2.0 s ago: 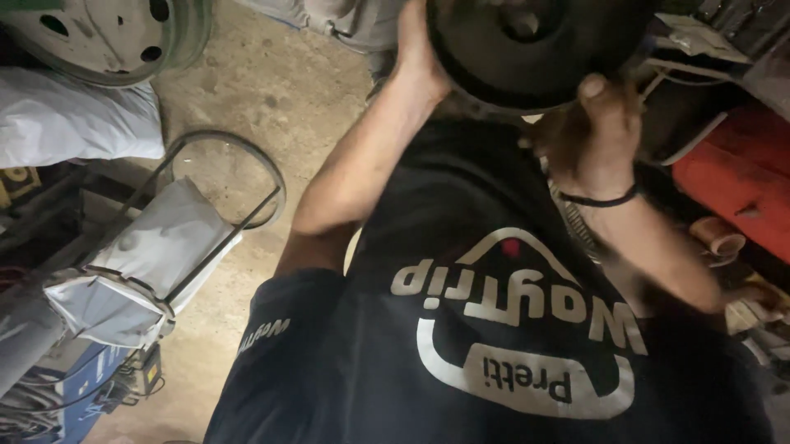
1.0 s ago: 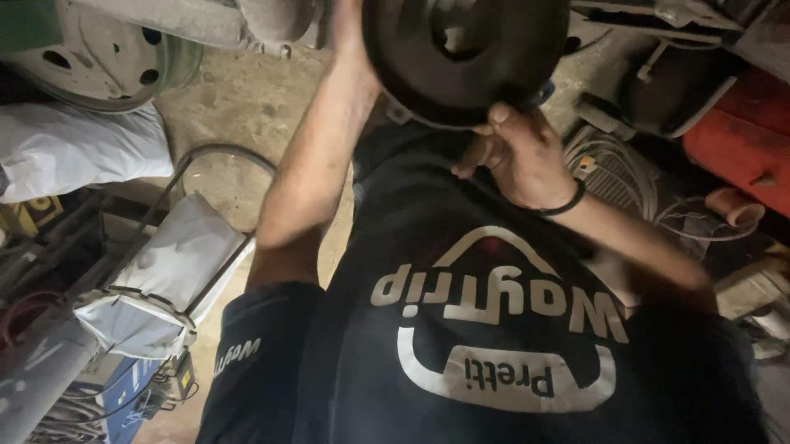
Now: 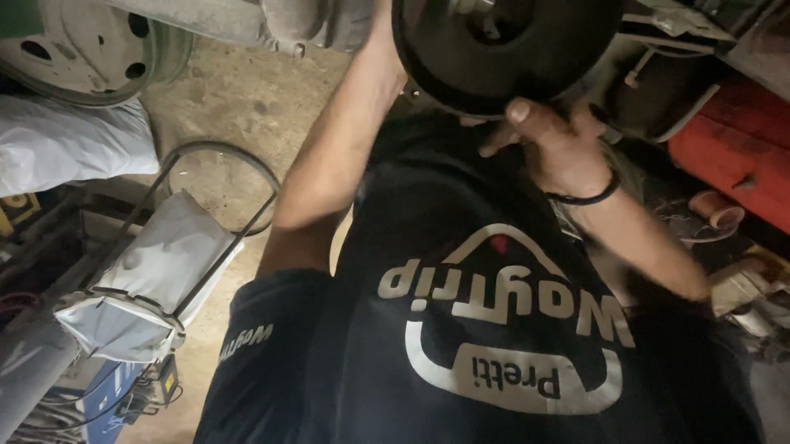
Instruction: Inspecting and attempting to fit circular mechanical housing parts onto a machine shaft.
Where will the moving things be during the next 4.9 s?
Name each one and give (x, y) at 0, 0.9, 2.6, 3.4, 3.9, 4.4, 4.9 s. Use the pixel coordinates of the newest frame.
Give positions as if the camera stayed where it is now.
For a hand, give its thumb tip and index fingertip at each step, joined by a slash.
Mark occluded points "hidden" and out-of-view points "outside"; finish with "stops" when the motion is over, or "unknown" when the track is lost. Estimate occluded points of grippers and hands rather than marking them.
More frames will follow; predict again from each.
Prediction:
dark grey round metal housing cover: (504, 17) (444, 33) (504, 12) (467, 22) (449, 35) (467, 23) (484, 29)
right hand: (512, 109)/(498, 78) (454, 128)/(437, 143) outside (580, 8)/(555, 4) (545, 32)/outside (576, 29)/(567, 17) unknown

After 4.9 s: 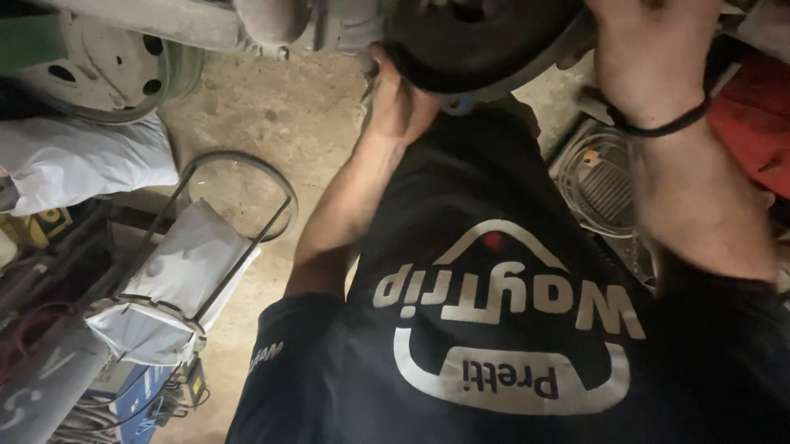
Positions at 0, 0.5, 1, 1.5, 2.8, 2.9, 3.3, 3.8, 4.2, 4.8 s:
dark grey round metal housing cover: (481, 15) (485, 9) (464, 17) (448, 16) (471, 14) (468, 13) (466, 18) (466, 24) (472, 9) (476, 6)
left hand: (376, 52)/(425, 10) (359, 31)/outside (352, 9)/outside outside (369, 2)/outside (370, 5)/outside (348, 17)/outside (348, 25)/outside (365, 6)/outside outside

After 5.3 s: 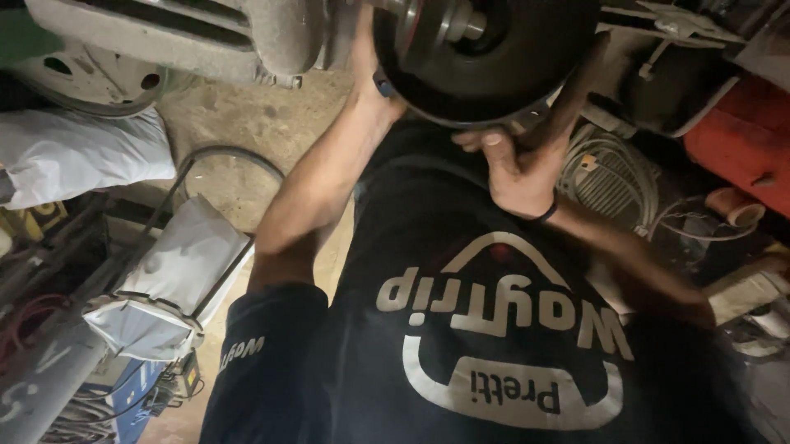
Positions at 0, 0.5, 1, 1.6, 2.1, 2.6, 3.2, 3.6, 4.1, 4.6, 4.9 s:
dark grey round metal housing cover: (484, 32) (478, 38) (481, 30) (463, 37) (464, 31) (445, 69) (427, 143) (416, 180) (413, 293) (407, 276) (378, 297)
left hand: outside (359, 7)/outside outside (337, 38)/(378, 33) (371, 2)/(411, 2) (363, 16)/(401, 9) (387, 196)/(358, 132) (420, 245)/(372, 203) (388, 312)/(367, 313) (391, 317)/(374, 320) (389, 301)/(382, 262)
right hand: (488, 127)/(593, 60) (511, 135)/(584, 76) (470, 134)/(537, 95) (444, 138)/(471, 126) (421, 120)/(439, 108) (451, 170)/(464, 154) (490, 191)/(483, 147) (478, 172)/(465, 142) (448, 245)/(412, 240) (394, 209)/(385, 209) (398, 289)/(381, 275)

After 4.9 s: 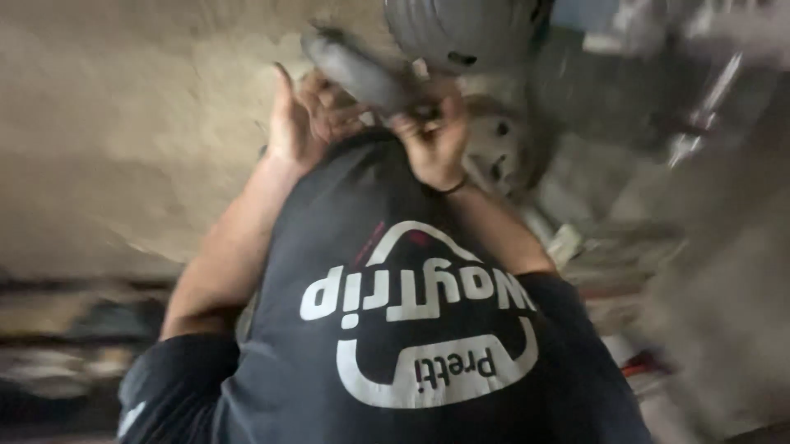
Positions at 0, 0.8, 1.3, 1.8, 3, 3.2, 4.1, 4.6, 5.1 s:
dark grey round metal housing cover: (364, 72) outside outside outside outside outside outside stops
left hand: (275, 67)/(334, 61) outside outside outside outside outside outside unknown
right hand: (399, 111)/(413, 87) outside outside unknown

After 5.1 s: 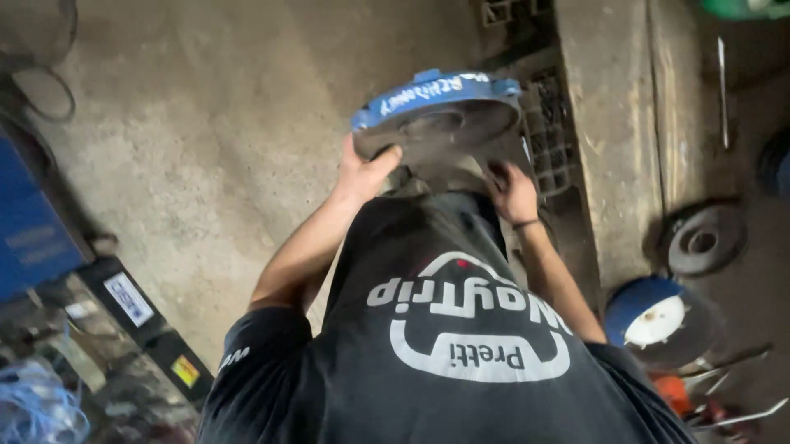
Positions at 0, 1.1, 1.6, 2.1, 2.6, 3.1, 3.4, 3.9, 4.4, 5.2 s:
blue round housing cover with white writing: (436, 115) outside outside hidden hidden hidden hidden hidden hidden hidden
left hand: (397, 149)/(390, 115) outside outside unknown
right hand: (491, 180)/(493, 166) outside outside unknown

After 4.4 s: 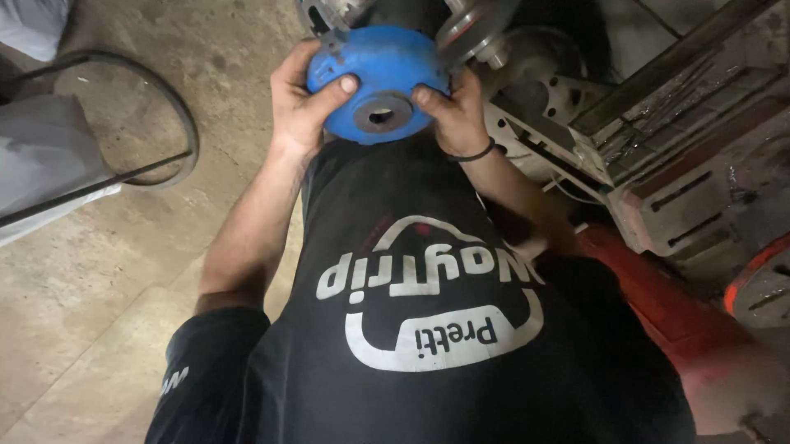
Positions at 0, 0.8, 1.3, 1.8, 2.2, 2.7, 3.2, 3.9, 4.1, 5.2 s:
blue round housing cover with white writing: (379, 89) (380, 84) (431, 93) (436, 98) (424, 81) (447, 88) (451, 79) (444, 62) (450, 69) (418, 132)
left hand: (353, 87)/(342, 51) (363, 81)/(338, 26) (399, 85)/(395, 25) (379, 85)/(394, 34) (370, 63)/(387, 25) (386, 60)/(407, 34) (379, 48)/(402, 47) (384, 35)/(396, 35) (390, 44)/(408, 42) (368, 82)/(397, 71)
right hand: (419, 101)/(420, 62) (427, 81)/(423, 50) (477, 116)/(474, 67) (484, 121)/(468, 74) (487, 99)/(467, 65) (512, 98)/(486, 63) (541, 65)/(504, 46) (521, 48)/(484, 29) (527, 53)/(488, 33) (492, 94)/(473, 88)

